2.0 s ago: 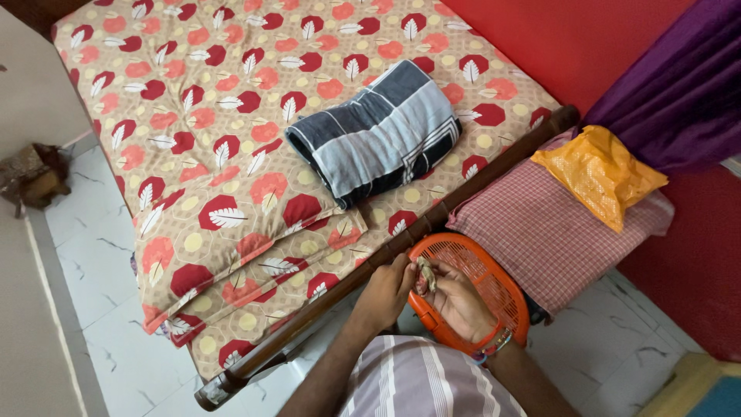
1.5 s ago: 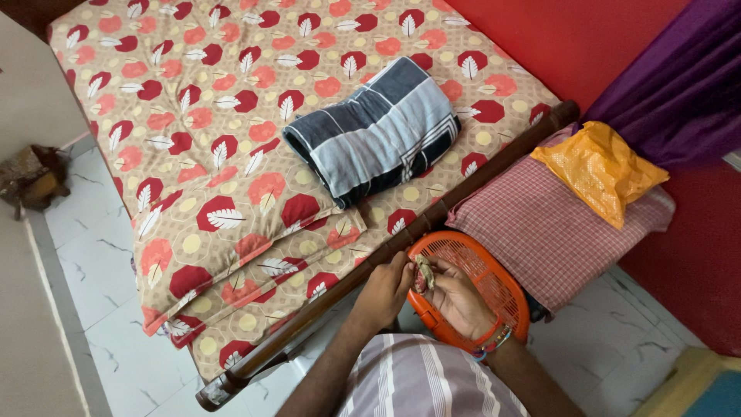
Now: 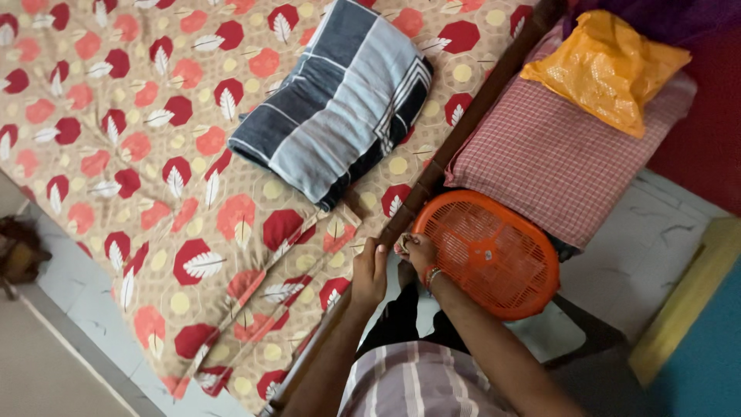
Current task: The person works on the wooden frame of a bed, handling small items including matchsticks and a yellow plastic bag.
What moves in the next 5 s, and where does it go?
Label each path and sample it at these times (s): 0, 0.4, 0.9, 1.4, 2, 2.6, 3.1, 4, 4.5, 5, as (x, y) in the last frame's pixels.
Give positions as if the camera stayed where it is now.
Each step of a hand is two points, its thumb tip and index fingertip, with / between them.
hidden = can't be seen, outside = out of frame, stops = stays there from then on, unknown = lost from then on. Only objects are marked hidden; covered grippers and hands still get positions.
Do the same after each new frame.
small crumpled patterned rag: (404, 243) (397, 237) (415, 200) (410, 199) (413, 212) (418, 194) (419, 194) (421, 192) (415, 178) (424, 172)
left hand: (381, 245)/(384, 249) (363, 248)/(366, 254) (363, 241)/(369, 247) (361, 237)/(366, 249) (365, 233)/(368, 246) (365, 225)/(369, 238) (359, 217)/(362, 231) (361, 209)/(366, 221) (360, 210)/(367, 222) (360, 215)/(364, 228)
right hand: (405, 240)/(400, 244) (393, 234)/(393, 232) (410, 209)/(408, 201) (405, 211)/(403, 207) (404, 217)/(404, 215) (410, 197)/(409, 195) (415, 195)/(416, 192) (410, 198)/(410, 194) (411, 185)/(412, 184) (423, 186)/(422, 181)

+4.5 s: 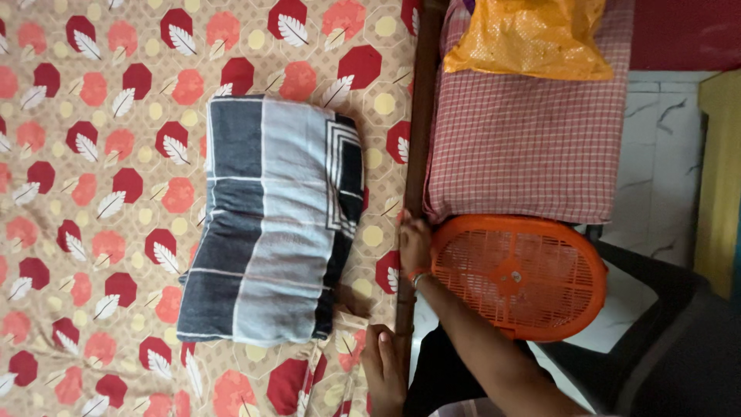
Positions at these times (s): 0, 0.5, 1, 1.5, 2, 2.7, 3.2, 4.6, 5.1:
small crumpled patterned rag: (404, 222) (409, 208) (419, 209) (430, 276) (518, 328) (592, 368) (602, 375) (473, 294) (522, 276)
small blue bottle: hidden hidden hidden (409, 295) (496, 340) hidden hidden (396, 332) (433, 329)
left hand: (381, 335)/(394, 339) (381, 333)/(393, 341) (385, 328)/(396, 333) (414, 297)/(422, 297) (508, 345)/(510, 363) (588, 384)/(586, 387) (593, 396)/(610, 400) (380, 329)/(405, 329) (417, 320)/(439, 323)
right hand: (404, 232)/(404, 230) (416, 223)/(411, 220) (417, 215)/(417, 210) (439, 277)/(427, 270) (531, 327)/(512, 315) (605, 372)/(580, 358) (624, 376)/(590, 356) (485, 285)/(470, 282) (534, 263)/(517, 260)

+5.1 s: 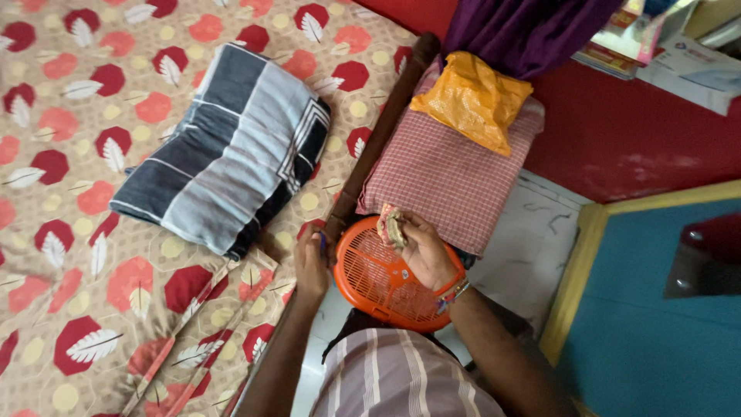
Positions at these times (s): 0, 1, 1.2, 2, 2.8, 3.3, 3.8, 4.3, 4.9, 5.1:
small crumpled patterned rag: (391, 227) (366, 172) (369, 155) (378, 139) (380, 130) (388, 114) (378, 133) (365, 152) (382, 187) (377, 212)
small blue bottle: (322, 242) hidden hidden hidden hidden hidden hidden (353, 144) (366, 180) (363, 200)
left hand: (314, 231)/(328, 241) (342, 177)/(348, 190) (340, 174)/(349, 187) (361, 134)/(361, 145) (364, 124)/(367, 134) (360, 123)/(365, 133) (360, 124)/(366, 136) (355, 144)/(360, 152) (367, 181)/(371, 182) (366, 203)/(365, 203)
right hand: (401, 220)/(392, 215) (361, 174)/(359, 175) (362, 162)/(362, 167) (373, 144)/(371, 147) (375, 134)/(373, 138) (382, 123)/(381, 115) (376, 138)/(373, 135) (364, 153)/(363, 165) (392, 192)/(383, 185) (387, 218)/(378, 207)

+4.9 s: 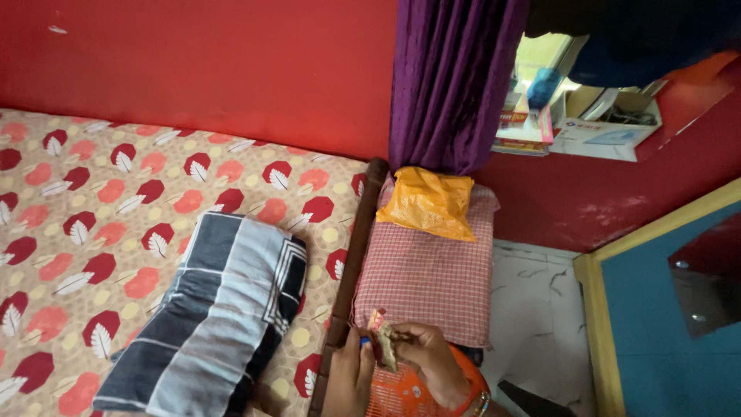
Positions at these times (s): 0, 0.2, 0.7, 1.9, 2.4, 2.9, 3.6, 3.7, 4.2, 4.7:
small crumpled patterned rag: (383, 338) (384, 370) (406, 405) outside outside outside (485, 394) (507, 394) (568, 397) (571, 350)
small blue bottle: (365, 341) (367, 363) hidden hidden hidden hidden hidden hidden hidden hidden
left hand: (366, 342)/(371, 339) (370, 366)/(370, 364) (402, 402)/(388, 405) outside outside outside (472, 408)/outside (495, 409)/outside outside (578, 376)/(583, 377)
right hand: (394, 342)/(383, 334) (396, 375)/(384, 363) (411, 407)/(399, 394) outside outside/(434, 411) outside/(433, 411) (496, 392)/(479, 381) (519, 387)/(500, 375) (581, 387)/(557, 381) (584, 338)/(564, 333)

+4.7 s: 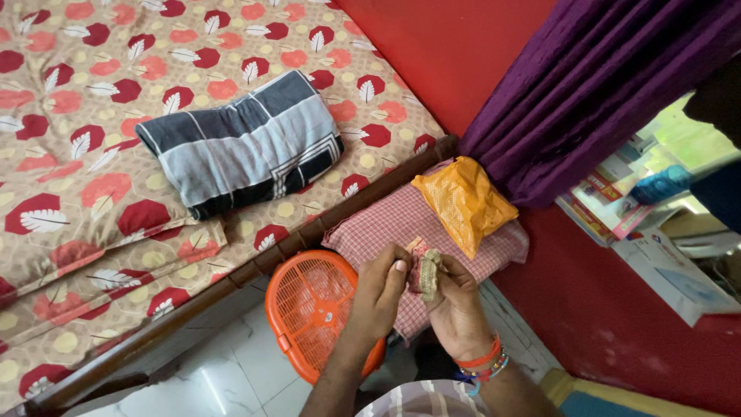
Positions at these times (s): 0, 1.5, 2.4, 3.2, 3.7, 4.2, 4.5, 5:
small crumpled patterned rag: (424, 269) (406, 158) (398, 178) (419, 166) (418, 155) (427, 150) (432, 147) (433, 140)
left hand: (403, 259)/(408, 270) (407, 172)/(411, 179) (398, 175)/(404, 180) (409, 168)/(415, 173) stops
right hand: (439, 269)/(429, 256) (404, 162)/(404, 161) (399, 175)/(399, 177) (417, 161)/(418, 166) (413, 150)/(416, 153) (420, 150)/(421, 153) (432, 145)/(432, 145) (435, 138)/(434, 136)

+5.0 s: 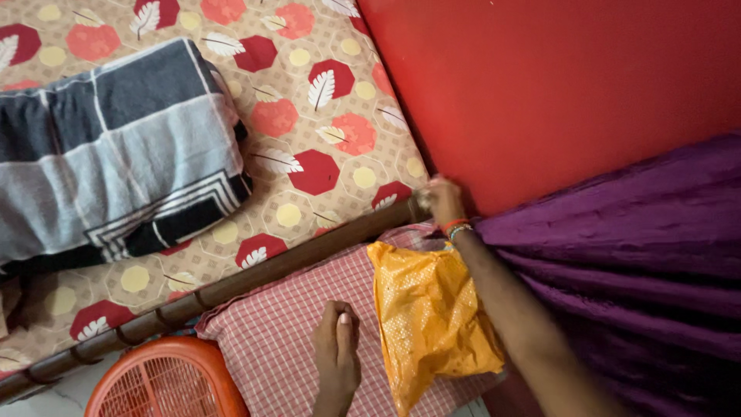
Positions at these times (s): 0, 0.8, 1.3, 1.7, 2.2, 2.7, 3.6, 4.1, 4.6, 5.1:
small crumpled patterned rag: (427, 195) (401, 265) outside outside outside outside outside outside outside outside
small blue bottle: hidden (351, 353) outside outside hidden hidden hidden outside outside outside
left hand: (344, 314)/(356, 322) (356, 360)/(362, 352) outside outside outside outside outside outside outside outside
right hand: (431, 192)/(430, 189) (407, 272)/(403, 271) outside outside outside outside outside outside outside outside

